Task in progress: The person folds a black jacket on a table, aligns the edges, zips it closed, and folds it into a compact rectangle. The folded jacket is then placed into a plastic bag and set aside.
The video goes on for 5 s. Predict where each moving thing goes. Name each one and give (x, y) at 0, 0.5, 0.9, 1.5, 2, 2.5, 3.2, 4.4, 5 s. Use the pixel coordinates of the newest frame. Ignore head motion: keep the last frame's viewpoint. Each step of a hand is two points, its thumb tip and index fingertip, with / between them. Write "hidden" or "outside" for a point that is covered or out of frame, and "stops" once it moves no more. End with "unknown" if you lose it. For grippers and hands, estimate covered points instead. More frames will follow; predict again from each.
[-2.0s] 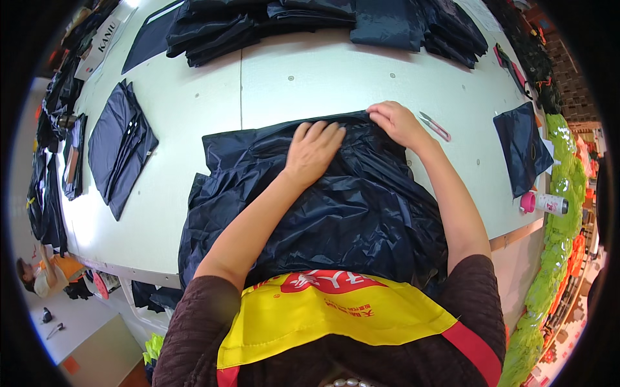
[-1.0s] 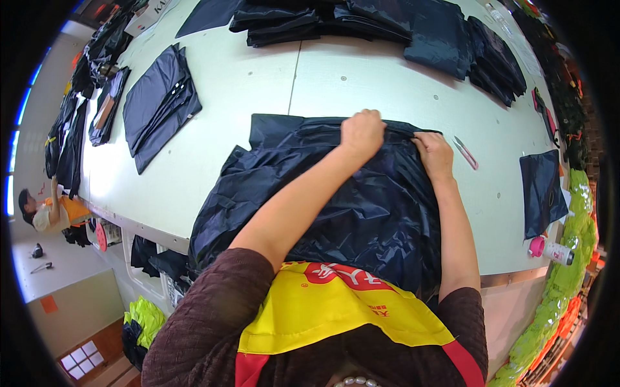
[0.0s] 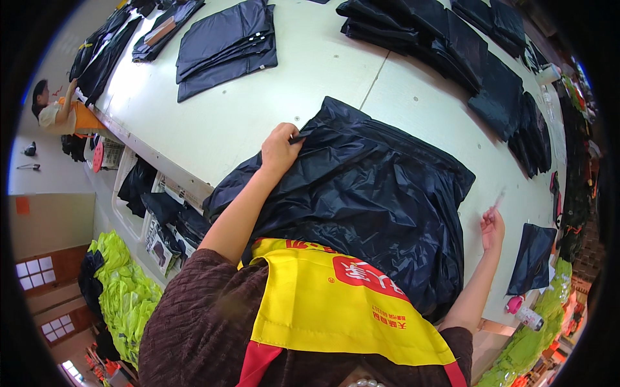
black jacket: (358, 198) (356, 199) (361, 206) (325, 281) (394, 189) (398, 157) (388, 177) (369, 149) (374, 147)
pink-handled thread snips: (497, 203) (491, 227) hidden hidden hidden (399, 258) hidden (355, 183) (356, 184)
left hand: (301, 139)/(295, 134) (293, 151)/(273, 134) (281, 191)/(271, 171) (148, 192)/(147, 162) (268, 70)/(265, 56) (266, 148)/(253, 141) (286, 160)/(290, 146) (282, 158)/(281, 144) (254, 137)/(257, 129)
right hand: (495, 211)/(490, 209) (483, 229)/(479, 233) (433, 244)/(447, 242) (531, 353)/(541, 336) (500, 232)/(509, 232) (399, 257)/(407, 255) (400, 216)/(404, 200) (355, 184)/(359, 179) (353, 183)/(358, 179)

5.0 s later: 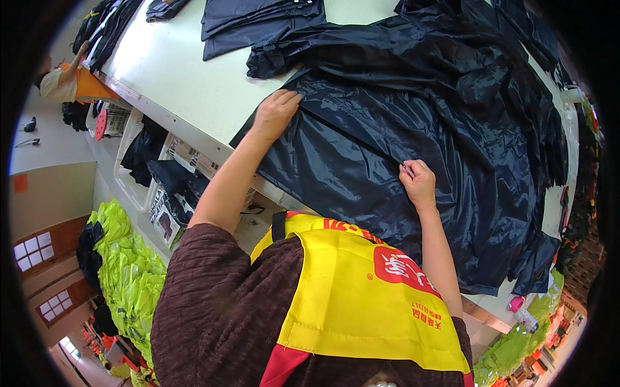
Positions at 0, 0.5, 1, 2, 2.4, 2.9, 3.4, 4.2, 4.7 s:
black jacket: (426, 135) (420, 127) (443, 137) (449, 171) (444, 167) (441, 167) (444, 165) (439, 175) (438, 180)
pink-handled thread snips: (407, 170) (407, 173) (432, 192) (441, 201) (444, 204) (454, 212) (418, 230) (409, 244) (453, 241)
left hand: (297, 105)/(301, 97) (255, 55)/(242, 60) (351, 177)/(351, 139) (381, 196)/(385, 184) (380, 210)/(388, 185) (397, 208)/(397, 211) (395, 206)/(397, 206) (397, 214)/(399, 223) (399, 217)/(401, 226)
right hand: (399, 168)/(404, 165) (401, 170)/(404, 166) (399, 180)/(422, 172) (423, 218)/(422, 211) (422, 209)/(419, 210) (428, 214)/(423, 214) (419, 232)/(417, 230) (423, 238)/(423, 236) (440, 256)/(439, 253)

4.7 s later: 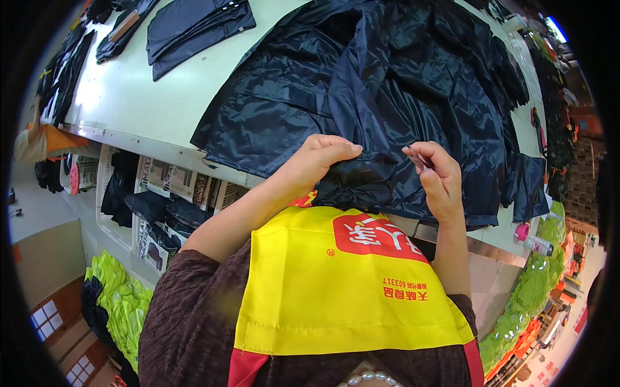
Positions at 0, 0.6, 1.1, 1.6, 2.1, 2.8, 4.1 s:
black jacket: (378, 102) (380, 101) (383, 96) (363, 97) (360, 104) (381, 106) (424, 134)
pink-handled thread snips: (420, 160) (385, 167) (398, 152) hidden hidden hidden (441, 247)
left hand: (354, 148)/(360, 157) (359, 149)/(363, 161) (349, 188)/(360, 175) (354, 136)/(338, 138) (311, 144)/(307, 143) (158, 86)/(145, 84) (421, 232)/(432, 223)
right hand: (413, 179)/(412, 178) (405, 180)/(405, 176) (384, 149)/(389, 148) (373, 138)/(378, 139) (320, 191)/(326, 181) (383, 189)/(390, 179) (439, 243)/(438, 245)

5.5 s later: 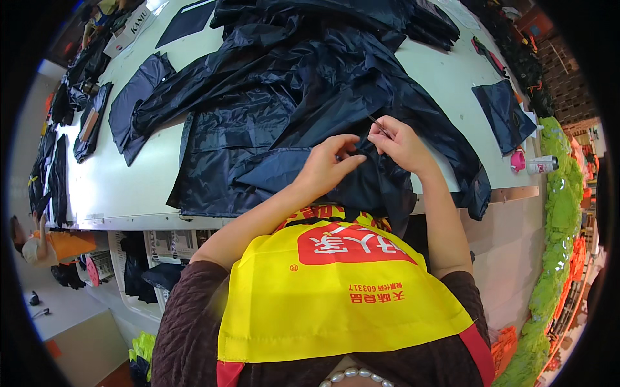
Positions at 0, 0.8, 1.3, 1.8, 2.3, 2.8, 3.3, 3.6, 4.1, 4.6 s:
black jacket: (325, 111) (303, 111) (298, 105) (298, 106) (298, 108) (313, 108) (303, 106) (295, 109) (293, 106) (310, 117)
pink-handled thread snips: (382, 129) (371, 145) (372, 132) (367, 141) (364, 138) (371, 133) (369, 135) (354, 150) (350, 138) (439, 190)
left hand: (361, 160)/(359, 141) (343, 134)/(349, 138) (306, 125)/(313, 126) (221, 302)/(223, 302) (328, 151)/(323, 138) (336, 154)/(334, 151) (321, 146)/(324, 149) (322, 148)/(326, 147) (306, 149)/(313, 149) (369, 198)/(392, 185)
right hand: (370, 141)/(371, 139) (370, 154)/(386, 153) (360, 153)/(379, 145) (358, 152)/(360, 148) (359, 155)/(359, 150) (365, 147)/(365, 146) (363, 148)/(369, 144) (351, 158)/(365, 149) (353, 146)/(366, 142) (433, 189)/(429, 197)

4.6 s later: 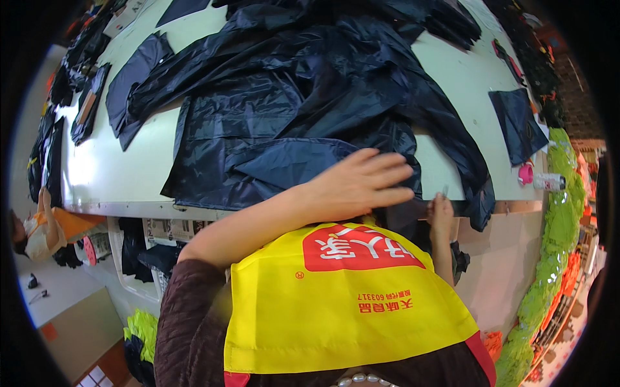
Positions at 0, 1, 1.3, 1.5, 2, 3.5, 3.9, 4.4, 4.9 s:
black jacket: (315, 106) (307, 94) (331, 85) (324, 90) (333, 95) (310, 109) (308, 110) (305, 115) (311, 113)
pink-handled thread snips: (444, 195) (397, 154) hidden hidden hidden (408, 185) (413, 191) (406, 186) (413, 197)
left hand: (372, 205)/(397, 195) (319, 100)/(329, 100) (274, 127)/(287, 115) (230, 148)/(245, 145) (359, 159)/(358, 152) (357, 147)/(365, 161) (368, 157)/(371, 174) (360, 151)/(368, 165) (364, 151)/(372, 166)
right hand: (438, 194)/(433, 201) (376, 143)/(386, 143) (467, 166)/(480, 171) (482, 196)/(493, 200) (475, 205)/(479, 213) (392, 176)/(400, 167) (395, 181)/(397, 173) (404, 195)/(413, 180) (397, 194)/(410, 181)

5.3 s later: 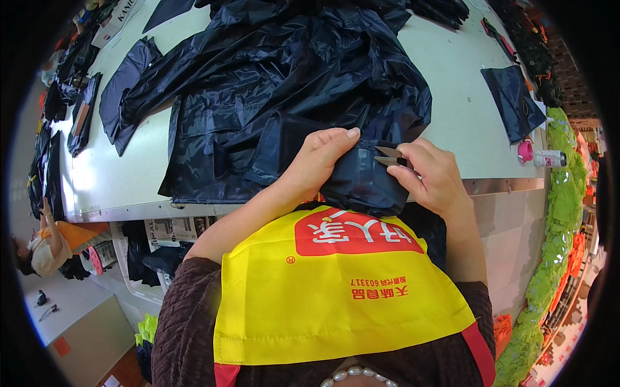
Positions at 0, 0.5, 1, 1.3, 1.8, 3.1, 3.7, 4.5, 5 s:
black jacket: (295, 97) (295, 96) (296, 91) (304, 82) (310, 64) (291, 91) (223, 106) (169, 215) (126, 332)
pink-handled thread snips: (395, 158) (391, 158) (448, 113) (473, 121) (479, 116) (479, 116) (479, 116) (479, 116) hidden
left hand: (352, 131)/(363, 146) (358, 133)/(368, 151) (363, 171)/(362, 157) (340, 212)/(345, 183) (334, 164)/(331, 155) (220, 214)/(217, 206) (255, 138)/(239, 100) (142, 339)/(134, 332) (61, 308)/(55, 299)
right hand: (392, 172)/(403, 159) (388, 171)/(400, 157) (440, 127)/(445, 121) (464, 123)/(471, 120) (363, 183)/(345, 148) (392, 137)/(391, 120) (252, 181)/(252, 161) (196, 147)/(192, 147) outside/(220, 308)

